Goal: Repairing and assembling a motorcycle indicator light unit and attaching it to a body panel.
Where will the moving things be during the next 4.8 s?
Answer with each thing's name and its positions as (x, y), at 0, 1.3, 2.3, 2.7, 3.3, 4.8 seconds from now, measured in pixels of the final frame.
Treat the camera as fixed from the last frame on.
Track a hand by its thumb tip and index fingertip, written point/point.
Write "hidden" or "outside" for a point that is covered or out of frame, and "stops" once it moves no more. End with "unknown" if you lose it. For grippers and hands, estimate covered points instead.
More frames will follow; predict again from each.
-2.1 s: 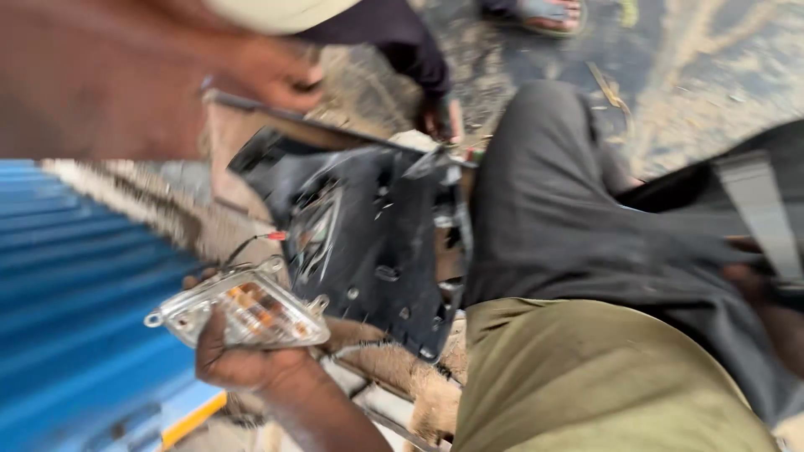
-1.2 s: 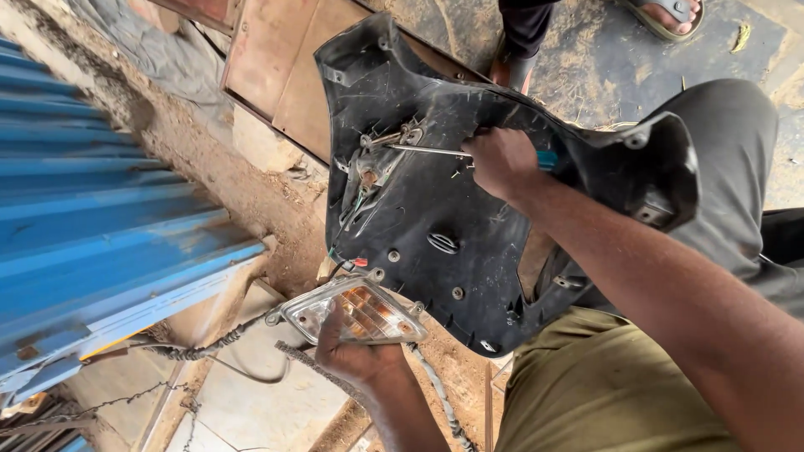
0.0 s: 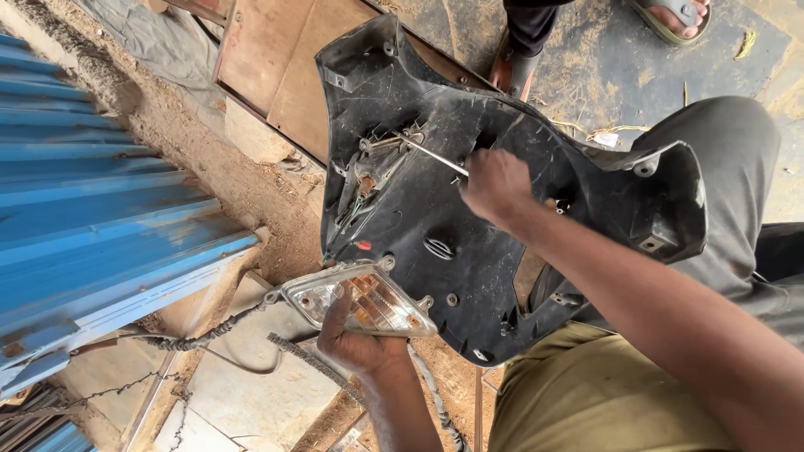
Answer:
clear indicator light unit: (358, 301) (372, 304) (393, 295) (395, 292) (421, 304) hidden
teal-handled screwdriver: (465, 172) (504, 253) (497, 280) (498, 278) (487, 335) outside
small screw: hidden (467, 295) (472, 319) (476, 317) hidden hidden
left hand: (345, 295)/(341, 270) (333, 291)/(338, 261) (387, 285)/(360, 249) (389, 284)/(363, 245) (408, 289)/(397, 259) unknown
right hand: (466, 187)/(473, 174) (475, 302)/(461, 295) (489, 335)/(486, 319) (491, 336)/(486, 315) (500, 347)/(480, 326) outside

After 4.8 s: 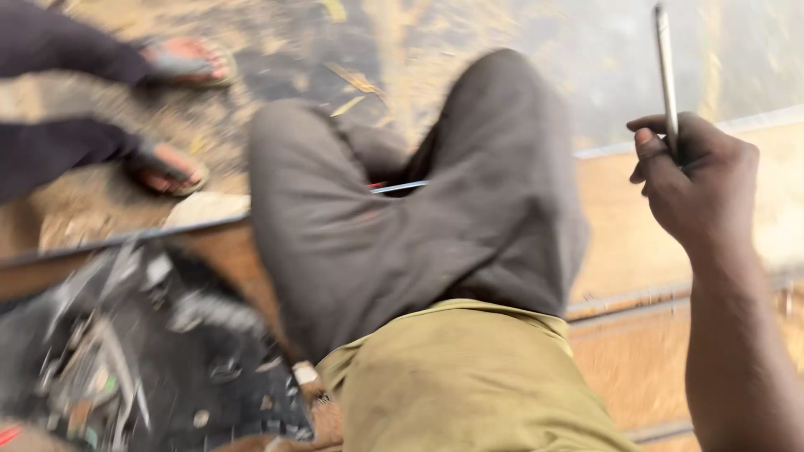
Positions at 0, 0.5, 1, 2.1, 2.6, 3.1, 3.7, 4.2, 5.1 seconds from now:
clear indicator light unit: hidden (139, 375) (249, 262) (408, 232) (418, 258) (310, 313) (311, 236) (404, 179) (415, 271)
teal-handled screwdriver: (670, 113) (608, 217) (599, 247) (608, 256) stops
right hand: (627, 143)/(618, 143) (611, 235)/(616, 239) (594, 231)/(585, 237) (404, 172)/(362, 205) (389, 211)/(399, 242) (450, 90)/(446, 80) (427, 107)/(423, 102) (507, 62)/(502, 53) (520, 327)/(505, 313)

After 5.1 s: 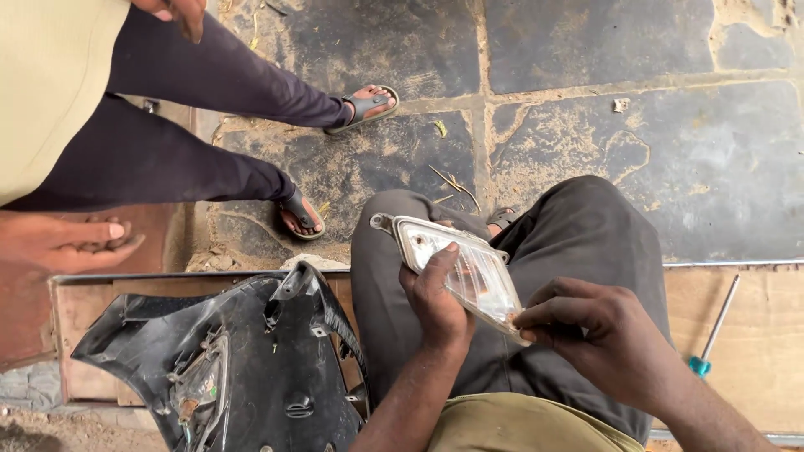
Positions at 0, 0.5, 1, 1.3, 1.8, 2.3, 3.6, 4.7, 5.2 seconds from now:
clear indicator light unit: (460, 274) (437, 262) (405, 233) (403, 230) (387, 232) (393, 230) (398, 238) (387, 231) (391, 232)
teal-handled screwdriver: (715, 330) (715, 330) (755, 330) (594, 344) (563, 345) (566, 343) (574, 354) (566, 343) (570, 354)
small screw: (518, 330) (496, 300) (478, 273) (467, 258) (459, 259) (464, 257) (466, 265) stops
left hand: (449, 252)/(446, 227) (426, 249)/(416, 217) (397, 225)/(361, 190) (398, 219)/(347, 184) (385, 224)/(349, 194) (394, 221)/(338, 187) (400, 228)/(373, 200) (388, 227)/(357, 197) (400, 226)/(366, 193)
right hand: (534, 334)/(522, 318) (667, 281)/(683, 275) (731, 354)/(730, 356) (643, 384)/(644, 339) (603, 388)/(597, 350) (602, 385)/(600, 346) (615, 399)/(628, 365) (613, 368)/(622, 349) (624, 381)/(625, 356)

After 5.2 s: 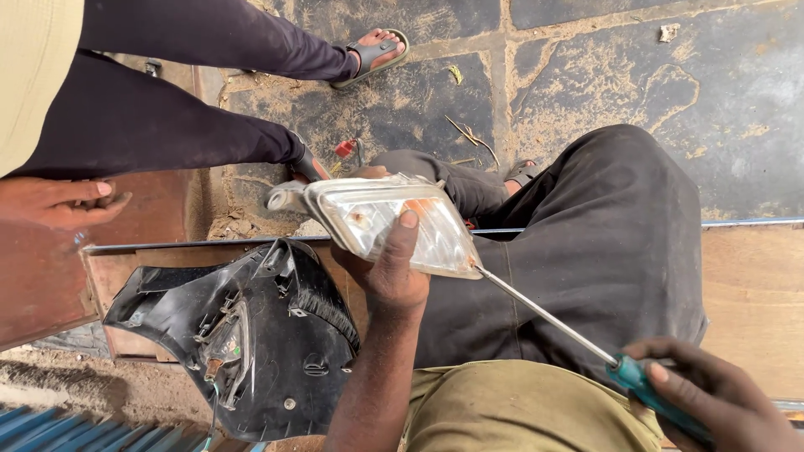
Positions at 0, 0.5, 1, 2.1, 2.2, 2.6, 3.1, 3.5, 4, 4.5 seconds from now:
clear indicator light unit: (392, 226) (394, 228) (398, 227) (392, 233) (392, 234) (392, 233) (384, 244) (381, 241) (380, 238) (388, 229)
teal-handled screwdriver: (590, 347) (590, 359) (593, 366) (594, 357) (597, 359) (594, 356) (596, 372) (585, 367) (570, 383) (573, 373)
left hand: (402, 220)/(364, 178) (404, 221)/(367, 180) (407, 223)/(377, 175) (405, 229)/(359, 180) (405, 230)/(365, 184) (404, 230)/(361, 185) (380, 258)/(331, 200) (381, 254)/(331, 198) (368, 258)/(343, 199) (380, 251)/(346, 193)
right hand: (649, 380)/(652, 352) (629, 403)/(642, 367) (643, 425)/(635, 385) (631, 412)/(640, 374) (634, 402)/(651, 370) (629, 406)/(641, 361) (635, 431)/(651, 390) (633, 406)/(643, 373) (640, 420)/(637, 388) (649, 401)/(632, 395)

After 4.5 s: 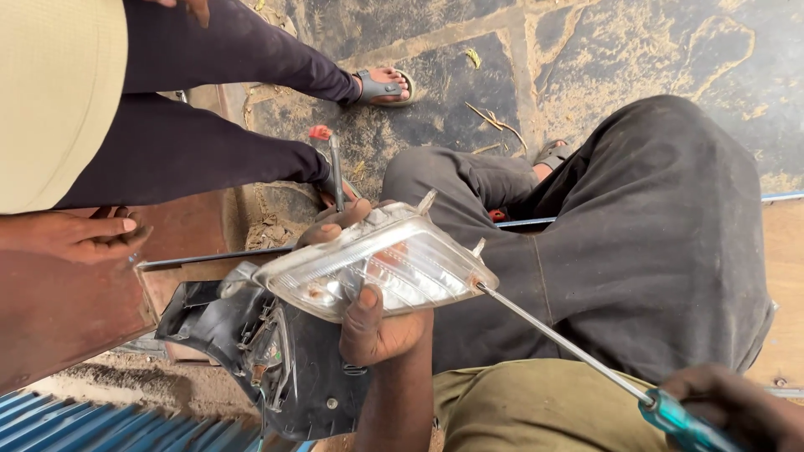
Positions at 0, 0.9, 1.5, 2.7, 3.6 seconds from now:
clear indicator light unit: (379, 264) (395, 261) (397, 255) (421, 252) (462, 265)
teal-handled screwdriver: (609, 373) (612, 369) (608, 369) (627, 328) (585, 345)
small screw: (479, 285) (496, 286) (495, 280) hidden hidden
left hand: (371, 290)/(333, 228) (392, 281)/(340, 218) (397, 272)/(347, 207) (437, 255)/(386, 203) (497, 268)/(455, 210)
right hand: (696, 404)/(677, 394) (695, 406)/(679, 389) (685, 412)/(670, 406) (741, 379)/(726, 353) (638, 403)/(661, 367)

